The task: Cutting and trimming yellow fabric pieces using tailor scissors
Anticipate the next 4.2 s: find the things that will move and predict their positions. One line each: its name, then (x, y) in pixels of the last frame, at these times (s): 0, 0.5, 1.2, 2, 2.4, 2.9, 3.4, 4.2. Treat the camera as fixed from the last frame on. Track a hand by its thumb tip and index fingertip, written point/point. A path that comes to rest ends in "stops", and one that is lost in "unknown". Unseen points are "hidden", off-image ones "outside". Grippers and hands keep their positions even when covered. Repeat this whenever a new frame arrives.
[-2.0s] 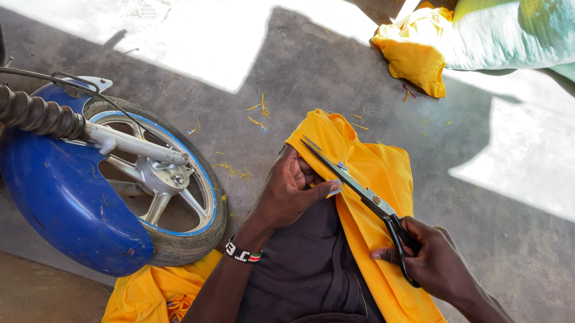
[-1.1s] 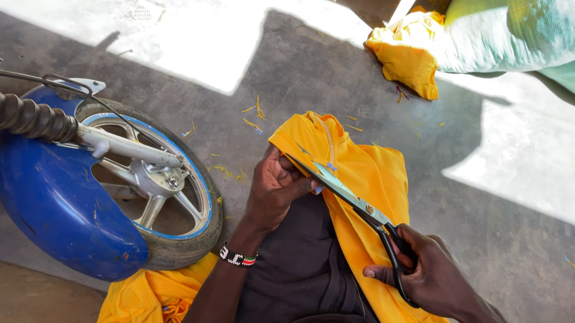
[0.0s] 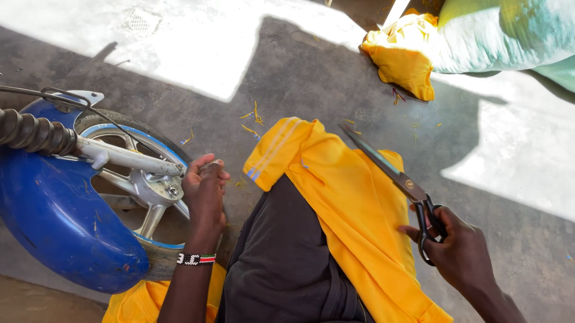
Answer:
black-handled tailor scissors: (407, 184) (415, 182) (449, 225) (327, 139) (323, 137) (340, 145) (369, 185) (367, 189)
yellow polo shirt: (355, 206) (356, 205) (334, 241) (310, 239) (313, 232) (310, 229) (309, 224) (311, 224)
left hand: (223, 165)/(221, 155) (256, 147)/(258, 146) (219, 222)/(222, 216) (262, 176)/(267, 151) (293, 173)/(296, 163) (290, 155)/(288, 163) (274, 159)/(277, 163) (274, 158)/(279, 158)
right hand: (402, 236)/(423, 236) (409, 226)/(413, 220) (450, 281)/(454, 277) (301, 179)/(317, 177) (304, 181)/(321, 178) (335, 193)/(347, 188) (382, 228)/(401, 223) (381, 232)/(402, 228)

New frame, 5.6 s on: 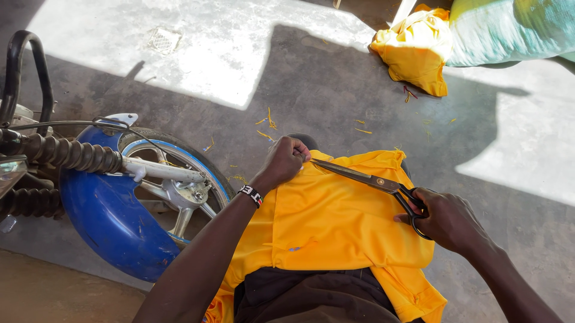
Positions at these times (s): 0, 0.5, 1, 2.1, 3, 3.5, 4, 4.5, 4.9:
black-handled tailor scissors: (380, 183) (378, 177) (371, 176) (372, 179) (368, 177) (364, 168) (363, 167) stops
left hand: (302, 160)/(306, 163) (292, 151)/(294, 150) (291, 166)/(294, 166) (289, 169)/(292, 172) (290, 166)/(291, 170) (292, 169)/(290, 171) (275, 162)/(279, 163) (272, 168)/(278, 170) (255, 165)/(259, 164)
right hand: (396, 222)/(424, 220) (395, 216)/(416, 212) (390, 213)/(416, 209) (395, 217)/(418, 206) (392, 213)/(417, 202) (397, 201)/(413, 172) (394, 204)/(418, 187) (392, 207)/(417, 191) (388, 207)/(417, 192)

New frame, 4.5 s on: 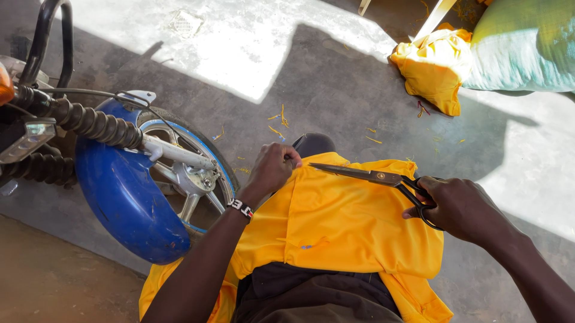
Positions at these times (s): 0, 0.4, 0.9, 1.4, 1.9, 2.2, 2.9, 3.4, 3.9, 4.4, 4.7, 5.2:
black-handled tailor scissors: (381, 177) (379, 176) (378, 176) (375, 162) (362, 157) (360, 154) (341, 146) (373, 158) (387, 161) (388, 165) (384, 166) (379, 162)
left hand: (292, 163)/(296, 166) (274, 158)/(279, 158) (238, 155)/(237, 132) (276, 168)/(280, 170) (283, 170)/(285, 169) (279, 164)/(281, 164) (274, 162)/(279, 161) (272, 162)/(274, 143) (298, 161)/(303, 162) (302, 158)/(304, 160) (302, 162)/(307, 159) (293, 158)/(297, 159)
right hand: (407, 217)/(434, 205) (403, 217)/(434, 205) (402, 217)/(432, 208) (407, 201)/(432, 192) (395, 192)/(419, 175) (391, 191)/(420, 174) (382, 168)/(399, 152) (397, 193)/(429, 184) (408, 200)/(441, 193) (411, 205)/(443, 194) (412, 204)/(437, 195) (406, 202)/(437, 187)

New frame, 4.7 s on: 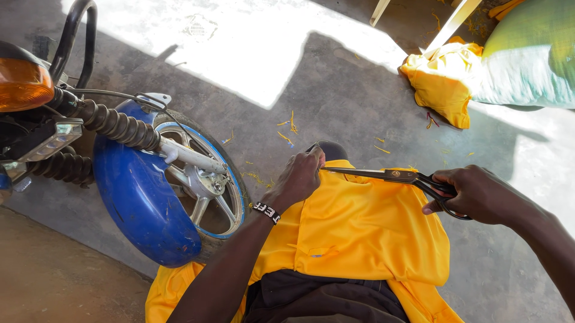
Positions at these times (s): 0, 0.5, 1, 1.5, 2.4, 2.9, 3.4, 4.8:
black-handled tailor scissors: (396, 175) (391, 172) (388, 161) (343, 176) (468, 157) (382, 170) (380, 172) (410, 197)
yellow polo shirt: (353, 229) (352, 227) (352, 228) (374, 226) (433, 266) (395, 260) (390, 263) (402, 270)
left hand: (313, 169)/(318, 166) (304, 165)/(308, 166) (275, 163)/(267, 160) (311, 228)/(296, 211) (388, 201)/(402, 197) (350, 215)/(354, 198) (338, 204)/(338, 207) (313, 186)/(295, 162)
right hand: (424, 214)/(450, 206) (418, 212)/(450, 198) (406, 201)/(431, 200) (325, 210)/(332, 211) (456, 213)/(459, 212) (362, 204)/(374, 208) (364, 215)/(378, 215) (407, 254)/(431, 245)

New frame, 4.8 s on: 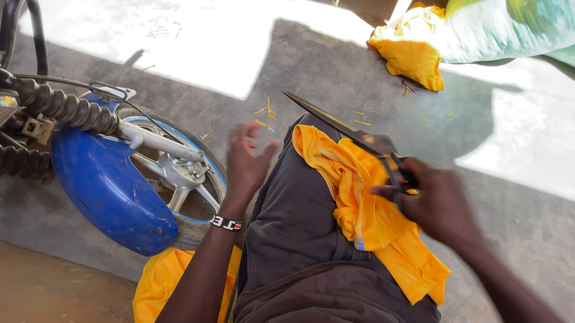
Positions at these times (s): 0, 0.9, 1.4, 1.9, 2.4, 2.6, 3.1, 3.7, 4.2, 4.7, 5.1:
black-handled tailor scissors: (370, 142) (423, 84) (355, 115) (351, 118) (349, 115) (347, 115) (344, 119) (376, 164) (386, 145) (347, 154) (357, 156)
yellow polo shirt: (373, 211) (395, 195) (365, 205) (361, 206) (359, 206) (358, 206) (360, 207) (363, 210) (365, 206) (356, 208) (354, 208)
left hand: (282, 147)/(264, 129) (319, 155)/(336, 136) (309, 144)/(311, 132) (301, 147)/(304, 144) (267, 132)/(264, 116) (296, 160)/(299, 144) (284, 156)/(288, 163) (275, 156)/(281, 157) (203, 152)/(200, 131) (276, 168)/(279, 169) (249, 152)/(254, 153)
right hand: (374, 194)/(396, 184) (402, 124)/(411, 124) (340, 143)/(349, 146) (337, 146)/(347, 150) (338, 146)/(348, 150) (337, 147)/(346, 150) (335, 157)/(352, 157) (407, 212)/(438, 196) (402, 193)/(431, 191) (363, 200)/(388, 199) (369, 200)/(393, 199)

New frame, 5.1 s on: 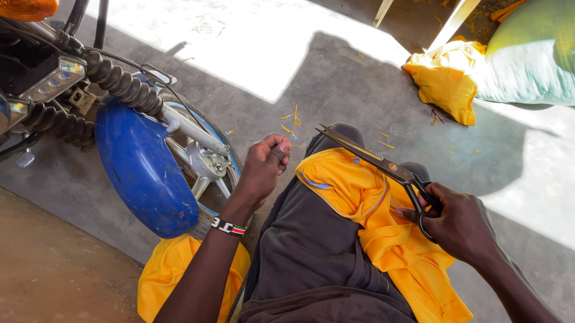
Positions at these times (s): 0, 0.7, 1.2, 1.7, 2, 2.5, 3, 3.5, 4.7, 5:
black-handled tailor scissors: (393, 169) (381, 172) (380, 181) (376, 181) (374, 181) (376, 182) (452, 193) (506, 245) (496, 262) (512, 267)
yellow polo shirt: (382, 220) (379, 221) (379, 218) (380, 219) (380, 219) (380, 220) (419, 240) (436, 248) (435, 244) (439, 245)
left hand: (286, 149)/(291, 151) (302, 169)/(304, 176) (292, 166)/(294, 165) (283, 158)/(283, 159) (281, 157)/(281, 160) (291, 168)/(296, 155) (375, 181)/(372, 182) (457, 179)/(452, 184) (473, 191)/(469, 194) (458, 190)/(463, 189)
right hand: (400, 215)/(424, 217) (394, 217)/(420, 218) (399, 225)/(426, 221) (394, 224)/(422, 219) (392, 224)/(419, 219) (393, 226)/(419, 221) (454, 248)/(478, 246) (491, 286)/(525, 297) (477, 296)/(512, 313) (488, 300)/outside

